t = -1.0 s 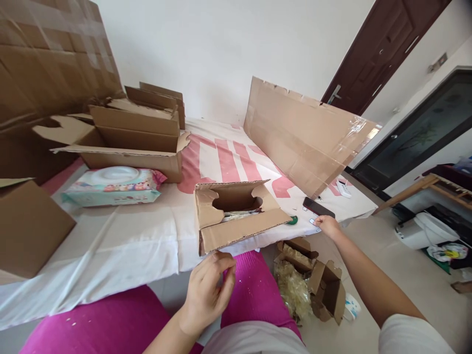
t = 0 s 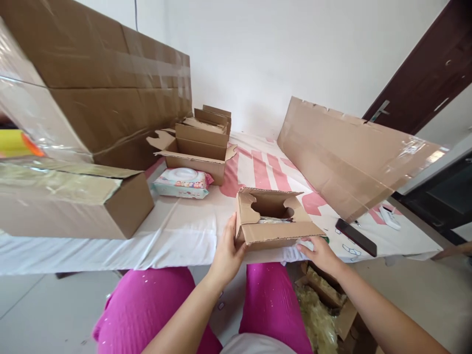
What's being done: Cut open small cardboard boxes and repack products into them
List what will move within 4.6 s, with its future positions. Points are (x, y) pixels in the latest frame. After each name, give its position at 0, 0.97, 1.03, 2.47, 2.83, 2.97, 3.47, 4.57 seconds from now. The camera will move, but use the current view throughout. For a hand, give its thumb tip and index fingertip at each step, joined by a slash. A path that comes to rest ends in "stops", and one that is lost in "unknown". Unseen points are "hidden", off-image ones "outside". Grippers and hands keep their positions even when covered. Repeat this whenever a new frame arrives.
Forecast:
small cardboard box with notched flaps: (273, 220) (263, 223) (262, 225) (259, 245) (265, 233) (265, 230) (267, 227) (265, 239)
white printed plastic pouch: (274, 219) (261, 225) (260, 225) (262, 243) (271, 236) (271, 234) (272, 230) (272, 241)
left hand: (248, 240)/(236, 215) (213, 230)/(222, 224) (212, 229)/(222, 225) (220, 238)/(222, 210) unknown
right hand: (299, 242)/(300, 238) (313, 218)/(305, 218) (317, 217)/(309, 214) (287, 255)/(284, 248) (290, 244)/(289, 224) (289, 244)/(291, 217) (300, 220)/(298, 205) (280, 234)/(283, 204)

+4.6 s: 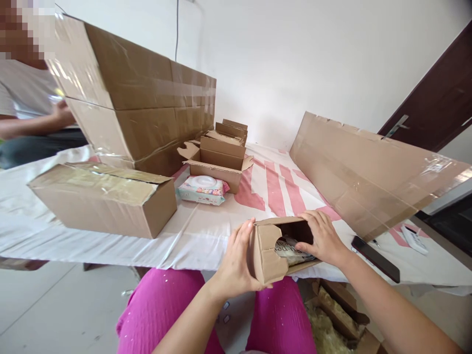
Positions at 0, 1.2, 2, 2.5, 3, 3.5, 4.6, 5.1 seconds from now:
small cardboard box with notched flaps: (284, 249) (290, 244) (288, 231) (262, 223) (263, 220) (263, 232) (232, 212) (234, 213)
white printed plastic pouch: (291, 252) (285, 242) (359, 209) (310, 259) (302, 258) (297, 250) (292, 250) (290, 251)
left hand: (274, 289)/(252, 223) (270, 276)/(250, 221) (250, 244)/(232, 205) (218, 236)/(210, 202) (227, 245)/(212, 205) (227, 253)/(211, 206) (185, 221)/(193, 212) (224, 262)/(213, 244)
right hand: (295, 247)/(298, 216) (294, 239)/(290, 237) (376, 224)/(372, 221) (328, 245)/(325, 242) (316, 249)/(323, 238) (313, 251)/(314, 243) stops

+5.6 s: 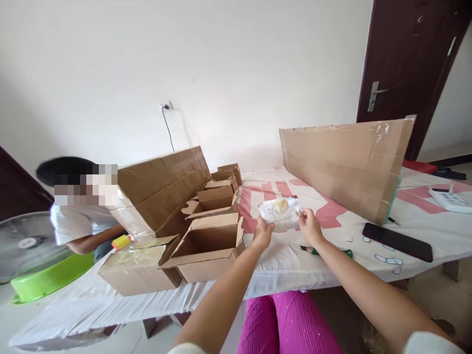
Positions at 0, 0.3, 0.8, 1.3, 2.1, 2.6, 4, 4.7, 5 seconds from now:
small cardboard box with notched flaps: (209, 250) (209, 250) (209, 250) (209, 250) (212, 227) (214, 219) (214, 213) stops
white printed plastic pouch: (280, 213) (284, 217) (243, 280) (207, 272) (214, 251) (214, 240) (210, 233) stops
small cardboard box with yellowish tape: (139, 267) (139, 267) (139, 267) (139, 267) (139, 267) (139, 267) hidden (263, 254) (260, 253)
open cardboard box with notched flaps: (213, 205) (213, 205) (213, 205) (213, 205) (213, 198) (214, 191) stops
left hand: (272, 227)/(266, 215) (278, 227)/(270, 216) (232, 288)/(227, 276) (205, 292)/(193, 280) (212, 266)/(202, 253) (216, 252)/(206, 240) unknown
right hand: (297, 219)/(299, 214) (298, 219)/(300, 216) (273, 273)/(272, 267) (272, 267)/(272, 270) (269, 273)/(269, 278) (269, 273)/(269, 279) (267, 273)/(268, 275) (293, 251)/(289, 248) (319, 254)/(317, 247)

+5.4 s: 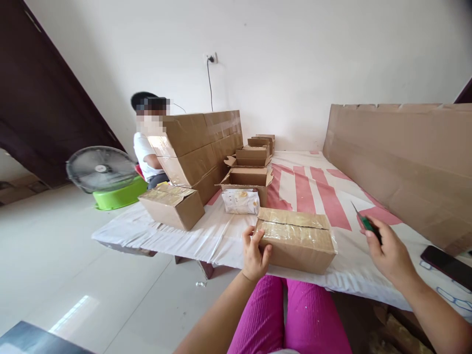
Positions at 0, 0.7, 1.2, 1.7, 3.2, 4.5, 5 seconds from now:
small cardboard box with yellowish tape: (295, 240) (294, 244) (293, 238) (290, 239) (312, 250) (310, 243) (304, 243)
yellow snack carton: hidden hidden hidden hidden (308, 239) (309, 232) (302, 230)
green utility knife: (370, 227) (293, 226) (325, 224) (286, 224) hidden (375, 266) (375, 266)
left hand: (268, 245)/(263, 231) (268, 245)/(263, 231) (266, 243)/(261, 229) (267, 243)/(263, 230) (275, 269)/(271, 252) (256, 242)/(257, 245) (298, 328)/(306, 334)
right hand: (368, 232)/(364, 218) (302, 224)/(286, 225) (337, 222)/(317, 225) (292, 224)/(277, 220) (360, 285)/(353, 270) (341, 264)/(344, 262) (308, 309)/(311, 329)

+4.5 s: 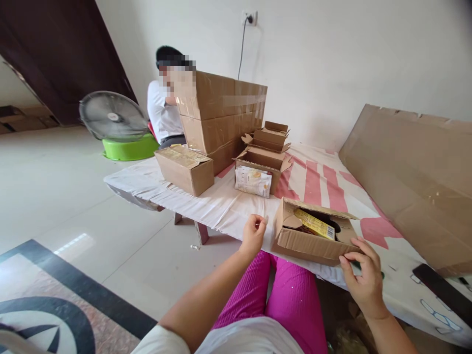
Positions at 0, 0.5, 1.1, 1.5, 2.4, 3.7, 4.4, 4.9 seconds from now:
small cardboard box with yellowish tape: (316, 234) (310, 232) (310, 232) (310, 232) (311, 231) (322, 233) (271, 199) (248, 185)
yellow snack carton: (316, 224) (309, 221) (309, 221) (309, 221) (311, 221) (324, 231) (369, 230) (312, 243)
left hand: (264, 221)/(264, 224) (289, 301)/(295, 308) (286, 296)/(293, 303) (280, 280)/(286, 284) (292, 250)/(302, 242) (286, 248)/(303, 240) (255, 210)/(253, 202) (238, 196)/(235, 185)
right hand: (344, 258)/(348, 257) (302, 289)/(299, 305) (420, 293)/(414, 297) (420, 297)/(422, 295) (333, 233)/(328, 227) (345, 245)/(353, 227) (412, 253)/(408, 238) (327, 251)/(344, 237)

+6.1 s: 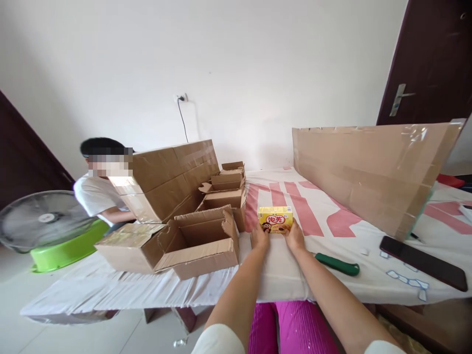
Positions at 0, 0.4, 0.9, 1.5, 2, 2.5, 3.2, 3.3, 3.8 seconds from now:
small cardboard box with notched flaps: (225, 203) (225, 203) (225, 203) (225, 203) (225, 203) (225, 203) (230, 192) (233, 189) (239, 184)
small cardboard box with yellowish tape: (201, 243) (201, 243) (201, 243) (201, 243) (201, 243) (201, 243) (216, 220) (220, 216) (236, 207)
yellow snack carton: (275, 219) (276, 218) (272, 199) (272, 235) (208, 293) (194, 269) (209, 244) (213, 239) (231, 229)
left hand: (266, 228)/(261, 222) (266, 227)/(261, 222) (265, 208)/(260, 204) (274, 251)/(262, 239) (201, 300)/(197, 283) (202, 285)/(182, 271) (215, 257)/(201, 243) (220, 251)/(206, 237) (237, 242)/(225, 229)

